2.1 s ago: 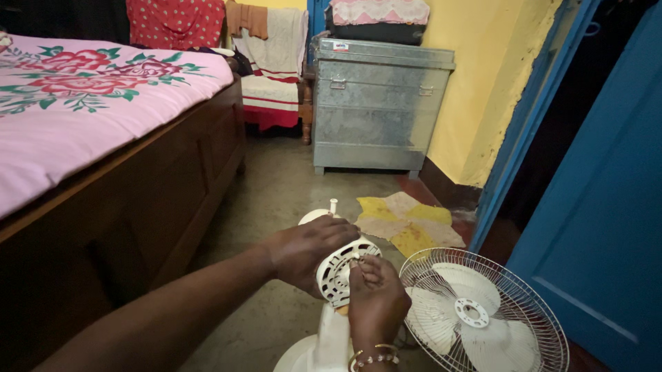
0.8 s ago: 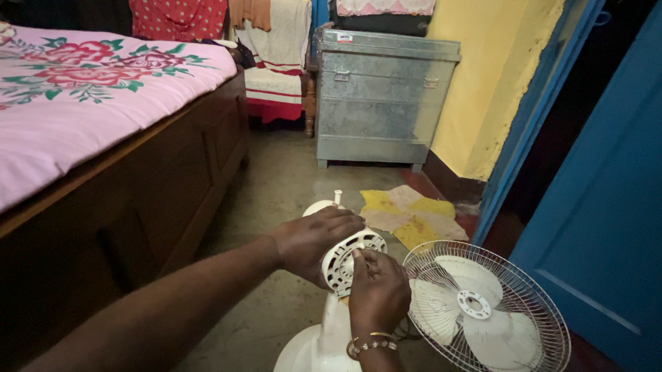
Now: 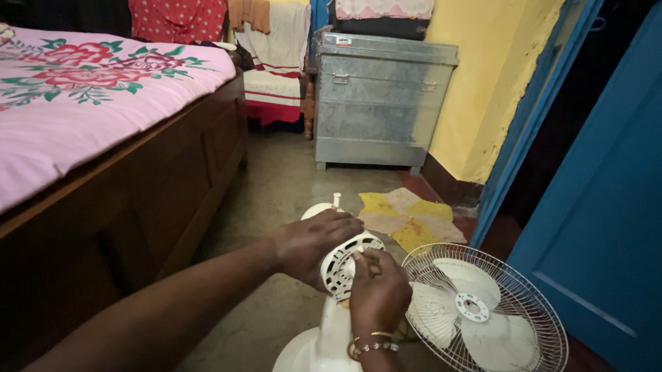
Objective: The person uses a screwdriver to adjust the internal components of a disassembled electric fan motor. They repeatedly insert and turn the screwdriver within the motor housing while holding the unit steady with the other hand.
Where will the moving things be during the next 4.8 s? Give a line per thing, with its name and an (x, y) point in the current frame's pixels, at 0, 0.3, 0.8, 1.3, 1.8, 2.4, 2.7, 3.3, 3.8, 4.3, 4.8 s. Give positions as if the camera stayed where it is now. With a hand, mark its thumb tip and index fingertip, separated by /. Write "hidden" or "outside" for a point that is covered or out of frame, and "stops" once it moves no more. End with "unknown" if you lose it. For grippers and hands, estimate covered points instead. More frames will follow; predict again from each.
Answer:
white table fan body with motor: (338, 277) (337, 277) (337, 278) (337, 277) (337, 277) (339, 276) (337, 276) (338, 276) (335, 262) (332, 257) (337, 260)
left hand: (339, 294)/(363, 229) (337, 294)/(363, 230) (340, 293)/(363, 231) (337, 293)/(362, 230) (334, 293)/(360, 230) (333, 288)/(358, 228) (329, 289)/(356, 228) (331, 290)/(355, 229) (317, 279)/(344, 214) (316, 270)/(342, 213) (321, 275)/(349, 214)
right hand: (355, 256)/(365, 257) (356, 262)/(364, 256) (354, 257)/(363, 258) (356, 258)/(363, 259) (358, 257)/(364, 257) (360, 264)/(368, 261) (360, 263)/(366, 262) (360, 263)/(365, 262) (352, 244)/(355, 242) (350, 239)/(354, 237) (354, 245)/(359, 243)

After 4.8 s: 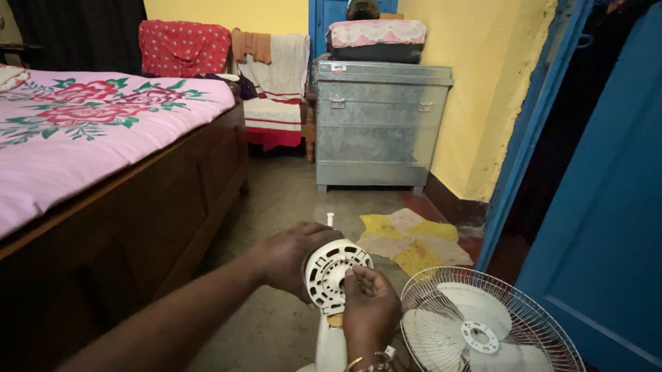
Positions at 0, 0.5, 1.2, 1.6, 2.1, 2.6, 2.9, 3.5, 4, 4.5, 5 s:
white table fan body with motor: (331, 290) (333, 293) (334, 296) (334, 298) (333, 302) (333, 304) stops
left hand: (315, 306)/(342, 241) (324, 307)/(348, 247) (324, 309)/(348, 246) (324, 309)/(348, 246) (325, 313)/(347, 246) (325, 315)/(348, 246) stops

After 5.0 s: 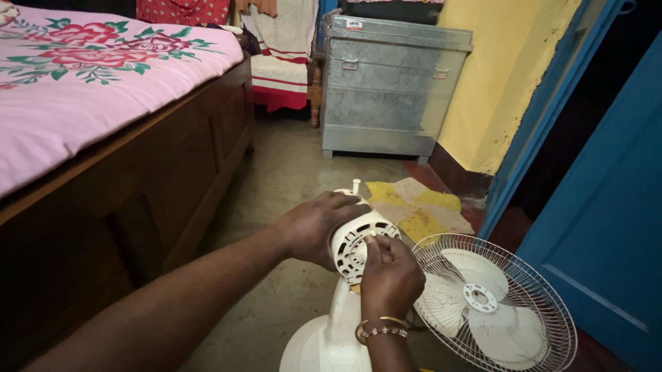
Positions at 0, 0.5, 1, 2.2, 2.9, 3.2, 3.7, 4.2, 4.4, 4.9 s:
right hand: (368, 239)/(377, 242) (369, 242)/(377, 243) (369, 241)/(375, 247) (378, 249)/(386, 245) (375, 248)/(382, 243) (374, 247)/(381, 242) (372, 247)/(378, 244) (366, 240)/(375, 238) stops

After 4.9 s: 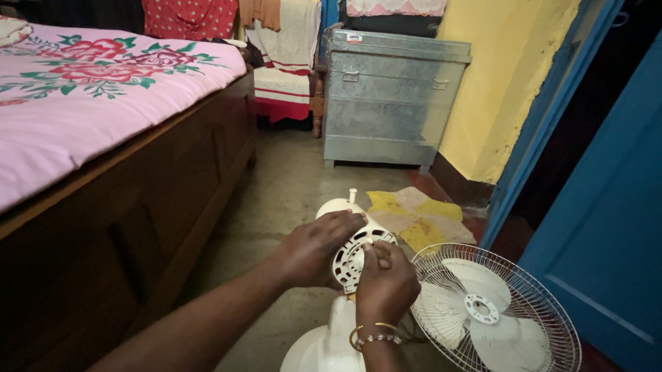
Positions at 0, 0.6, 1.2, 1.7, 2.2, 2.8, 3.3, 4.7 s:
white table fan body with motor: (351, 274) (350, 275) (351, 275) (350, 275) (351, 275) (354, 267) (341, 250) (352, 252)
left hand: (346, 294)/(364, 220) (345, 294)/(363, 222) (343, 297)/(363, 222) (345, 293)/(364, 223) (345, 296)/(363, 223) (348, 283)/(363, 217) (336, 267)/(350, 208) (347, 269)/(359, 207)
right hand: (366, 246)/(374, 247) (364, 251)/(373, 254) (365, 250)/(375, 250) (366, 250)/(375, 250) (365, 253)/(374, 251) (379, 256)/(382, 253) (361, 237)/(364, 236) (373, 240)/(374, 239)

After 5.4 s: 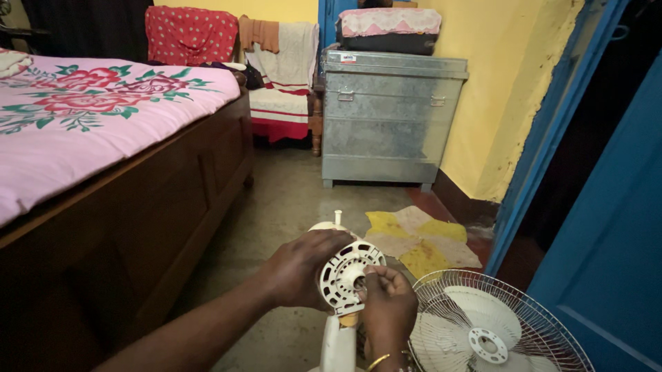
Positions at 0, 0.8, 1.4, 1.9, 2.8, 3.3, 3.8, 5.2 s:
white table fan body with motor: (344, 290) (346, 292) (346, 293) (343, 298) (341, 301) (349, 304) stops
yellow and green screwdriver: hidden hidden hidden hidden hidden hidden outside (460, 335)
right hand: (368, 270)/(371, 271) (364, 271)/(370, 269) (361, 266)/(367, 266) (358, 268)/(366, 273) (358, 274)/(366, 276) (399, 337)/(419, 335) outside outside/(493, 355)

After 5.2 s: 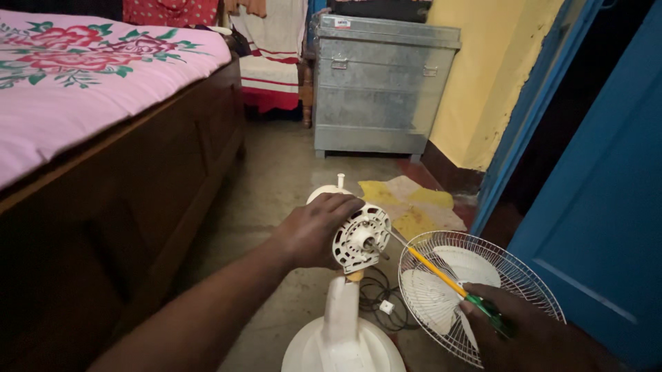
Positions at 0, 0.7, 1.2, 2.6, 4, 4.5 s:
yellow and green screwdriver: (449, 281) (429, 277) (429, 275) (429, 278) (429, 265) (427, 269)
right hand: (474, 312)/(478, 297) (438, 293)/(446, 275) (438, 294)/(446, 278) (447, 306)/(451, 294) (450, 291)/(466, 289) (449, 301)/(460, 293)

